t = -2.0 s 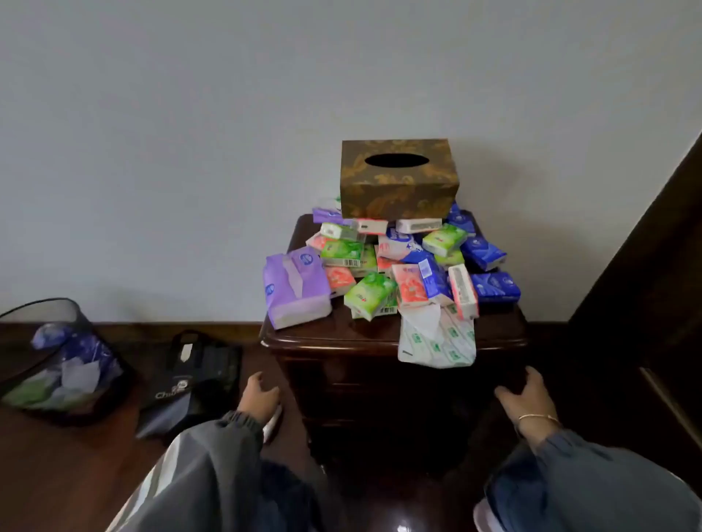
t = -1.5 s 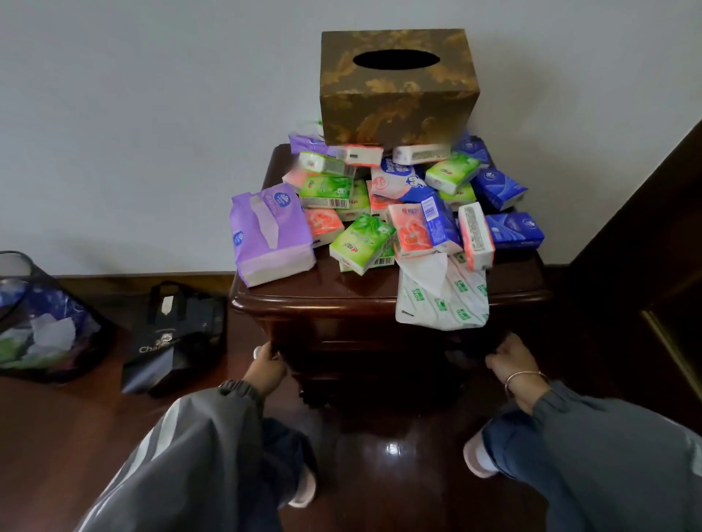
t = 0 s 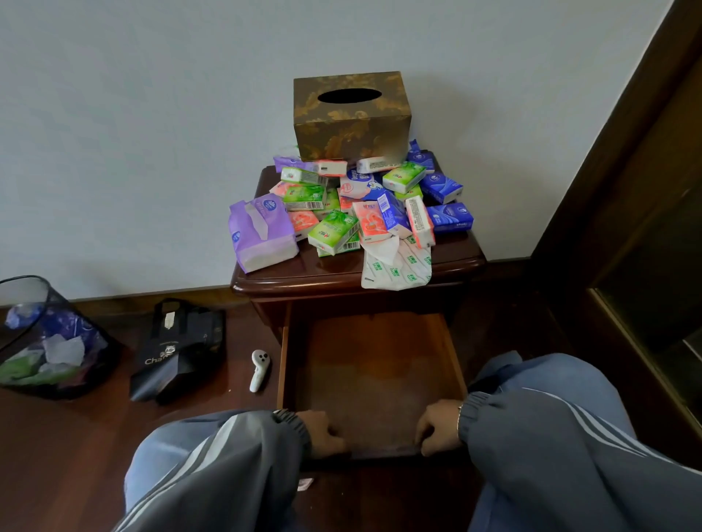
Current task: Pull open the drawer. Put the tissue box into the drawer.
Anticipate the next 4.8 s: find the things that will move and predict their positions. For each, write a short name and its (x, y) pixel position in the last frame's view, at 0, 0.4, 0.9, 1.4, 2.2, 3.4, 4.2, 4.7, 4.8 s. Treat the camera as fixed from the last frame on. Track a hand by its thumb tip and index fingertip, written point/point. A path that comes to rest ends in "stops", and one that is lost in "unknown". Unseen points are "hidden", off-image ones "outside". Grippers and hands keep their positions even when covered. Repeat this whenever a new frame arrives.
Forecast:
pink pocket tissue pack: (419, 220) (419, 220) (419, 220) (417, 221) (424, 218) (417, 200) (279, 299) (288, 317) (285, 319)
pink pocket tissue pack: (371, 220) (371, 220) (371, 220) (371, 220) (371, 220) (351, 226) (282, 320) (290, 343) (286, 344)
pair of green tissue packs: (335, 233) (335, 233) (335, 233) (335, 233) (335, 233) (335, 233) (335, 233) (323, 256) (322, 257)
left hand: (348, 442)/(331, 444) (351, 409)/(343, 411) (330, 235)/(323, 223) (355, 244)/(330, 219) (336, 254)/(310, 215) (346, 217)/(346, 212) (275, 286)/(281, 286) (281, 306)/(283, 303) (278, 307)/(280, 304)
right hand: (420, 449)/(418, 442) (401, 426)/(406, 421) (452, 238)/(446, 230) (406, 241)/(414, 208) (418, 225)/(427, 207) (427, 204)/(431, 193) (321, 260)/(300, 215) (326, 269)/(306, 236) (326, 269)/(307, 237)

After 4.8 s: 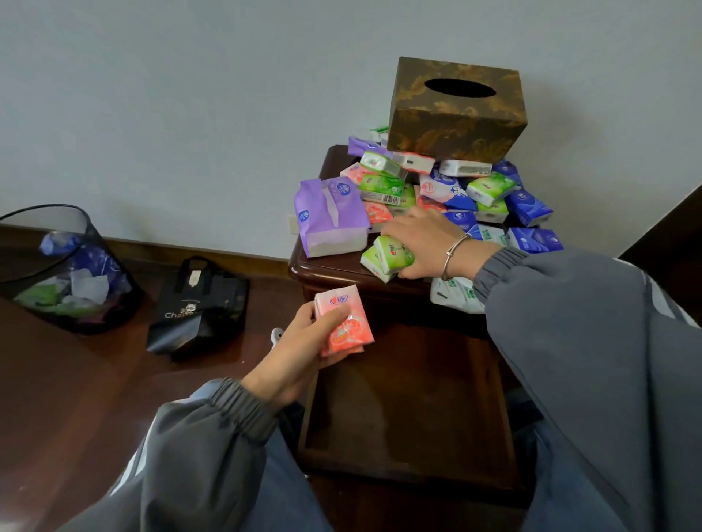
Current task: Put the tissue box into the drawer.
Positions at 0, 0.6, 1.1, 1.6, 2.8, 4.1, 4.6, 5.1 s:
pink pocket tissue pack: (344, 317) (302, 328) (264, 365) (275, 363) (373, 405) (356, 434) stops
pink pocket tissue pack: (346, 347) (306, 358) (269, 391) (279, 386) hidden hidden hidden hidden
pair of green tissue packs: (388, 257) (384, 256) (365, 400) (359, 427) (331, 429) stops
white and green soft tissue pack: (457, 291) (457, 291) (457, 291) (457, 291) (457, 291) (457, 291) (457, 291) (475, 263)
left hand: (348, 306)/(342, 301) (306, 317)/(312, 315) (266, 356)/(271, 359) (276, 352)/(277, 356) (322, 384)/(308, 383) (403, 292)/(404, 282) (482, 229)/(438, 225) (476, 230)/(461, 213)
right hand: (395, 273)/(380, 233) (390, 272)/(388, 236) (349, 403)/(369, 389) (355, 403)/(369, 411) (372, 406)/(381, 408) (549, 272)/(542, 258) (528, 260)/(538, 237) (523, 265)/(540, 239)

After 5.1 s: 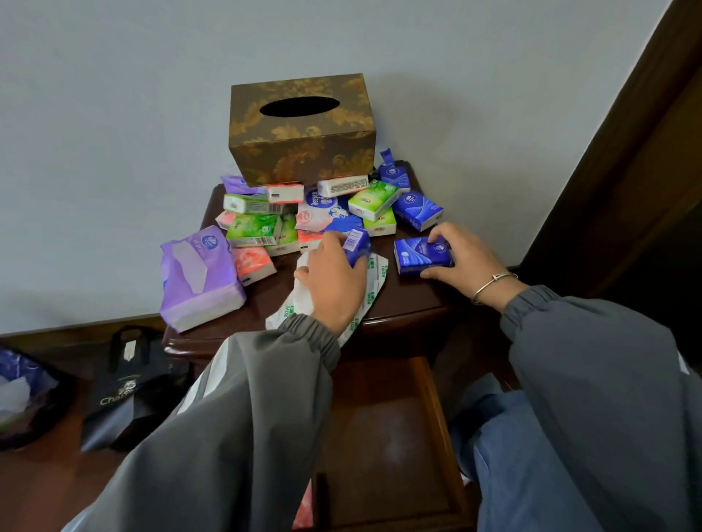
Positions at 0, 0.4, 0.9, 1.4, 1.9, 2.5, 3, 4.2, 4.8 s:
blue pocket tissue pack: (354, 246) (341, 272) (324, 313) (319, 309) (319, 307) (317, 307) (317, 307) hidden hidden
blue pocket tissue pack: (422, 255) (393, 274) (322, 278) (312, 277) (311, 276) (310, 277) (309, 277) (346, 467) (349, 491)
pair of green tissue packs: (375, 205) (375, 205) (375, 205) (372, 208) (380, 217) (389, 227) (390, 217) (399, 402) (399, 400)
white and green soft tissue pack: (356, 294) (328, 300) stops
left hand: (359, 253)/(340, 238) (334, 259)/(337, 258) (332, 278)/(334, 274) (319, 272)/(323, 275) (316, 272)/(322, 273) (317, 272)/(323, 273) (316, 272)/(322, 274) (356, 467)/(335, 440) (351, 484)/(358, 449)
right hand: (420, 275)/(431, 244) (403, 295)/(403, 247) (399, 260)/(389, 229) (363, 241)/(364, 195) (377, 244)/(374, 199) (387, 260)/(377, 216) (386, 248)/(374, 191) (377, 437)/(399, 372) (379, 427)/(399, 370)

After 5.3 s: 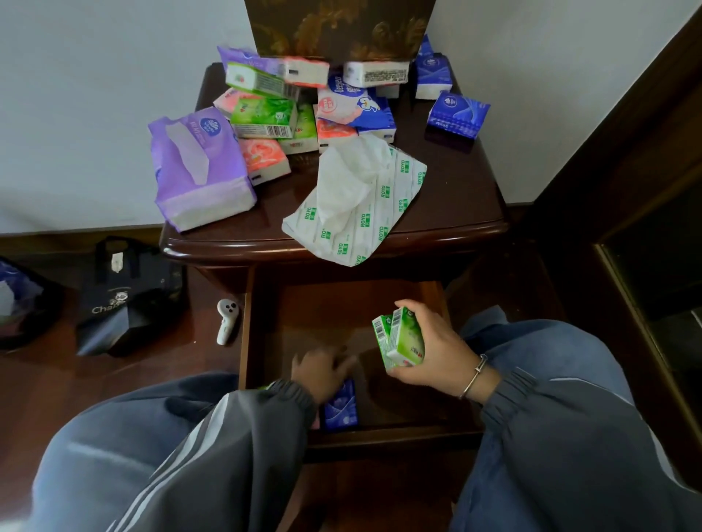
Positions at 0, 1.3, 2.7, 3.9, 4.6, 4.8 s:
pair of green tissue packs: (398, 338) (359, 404) (373, 396) (367, 390) stops
pair of green tissue packs: (262, 103) (262, 103) (262, 103) (262, 103) (275, 103) (277, 102)
left hand: (357, 354)/(346, 347) (356, 420)/(348, 369) (262, 387)/(254, 367) (232, 161)/(219, 116) (280, 139)/(256, 74) (280, 130)/(257, 92)
right hand: (385, 371)/(393, 299) (360, 417)/(350, 377) (376, 411)/(373, 390) (352, 182)/(357, 125) (351, 210)/(358, 165) (351, 210)/(358, 166)

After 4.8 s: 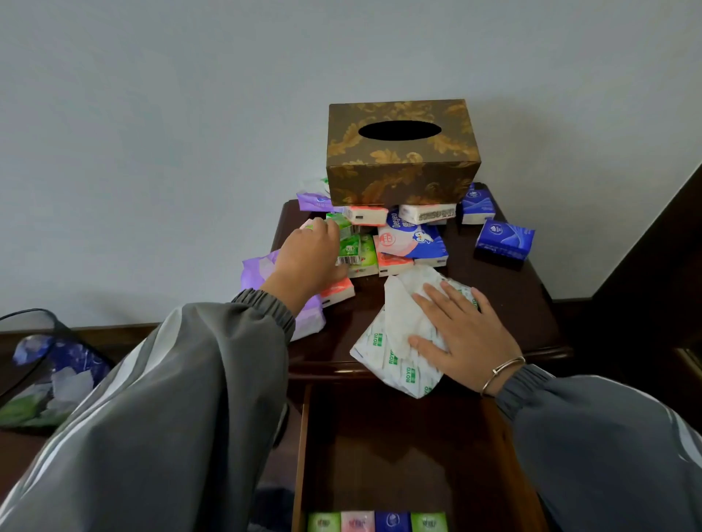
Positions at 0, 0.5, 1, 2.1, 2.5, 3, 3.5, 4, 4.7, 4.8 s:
pair of green tissue packs: (344, 238) (343, 237) (344, 246) (445, 484) (445, 474) (422, 455) (378, 450) (353, 377) (381, 316) (379, 317)
left hand: (346, 259)/(328, 231) (327, 255)/(327, 220) (319, 250)/(325, 215) (412, 495)/(439, 459) (393, 459)/(392, 416) (387, 455)/(385, 447) (393, 440)/(374, 422) (370, 370)/(357, 341) (395, 306)/(392, 292) (390, 304)/(389, 292)
right hand: (412, 334)/(415, 290) (412, 334)/(415, 292) (413, 334)/(415, 292) (462, 455)/(440, 445) (485, 470)/(459, 464) (456, 444)/(456, 434) (409, 460)/(405, 456) (525, 278)/(528, 264) (463, 228)/(470, 204) (467, 236)/(473, 210)

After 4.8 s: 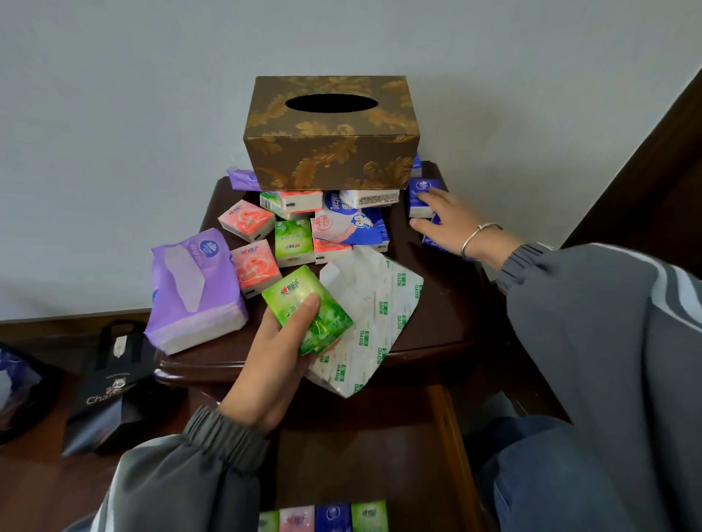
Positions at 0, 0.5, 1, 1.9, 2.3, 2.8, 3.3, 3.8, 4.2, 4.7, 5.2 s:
pair of green tissue packs: (307, 310) (275, 323) (277, 321) (270, 328) (253, 528) (271, 518) (280, 502) (281, 503) (285, 501) (296, 503) (324, 513)
blue pocket tissue pack: (435, 239) (423, 292) (444, 238) (506, 318) (429, 502) (410, 494) (402, 483) (403, 483) (412, 520) (409, 527) outside
blue pocket tissue pack: (422, 197) (420, 240) (415, 244) (468, 331) (412, 518) (411, 527) outside outside hidden hidden hidden
left hand: (317, 297)/(321, 282) (284, 307)/(285, 299) (285, 303)/(289, 298) (284, 320)/(276, 297) outside/(262, 471) (287, 517)/(277, 486) (292, 490)/(283, 478) (293, 486)/(281, 479) (296, 484)/(284, 479) (310, 493)/(296, 481) (330, 511)/(336, 488)
right hand: (411, 219)/(419, 191) (406, 257)/(417, 231) (431, 255)/(454, 249) (470, 338)/(489, 325) outside/(433, 511) (394, 529)/(431, 494) (385, 509)/(406, 507) (392, 488)/(407, 458) (413, 520)/(420, 492) outside/(416, 497) (334, 527)/(339, 488)

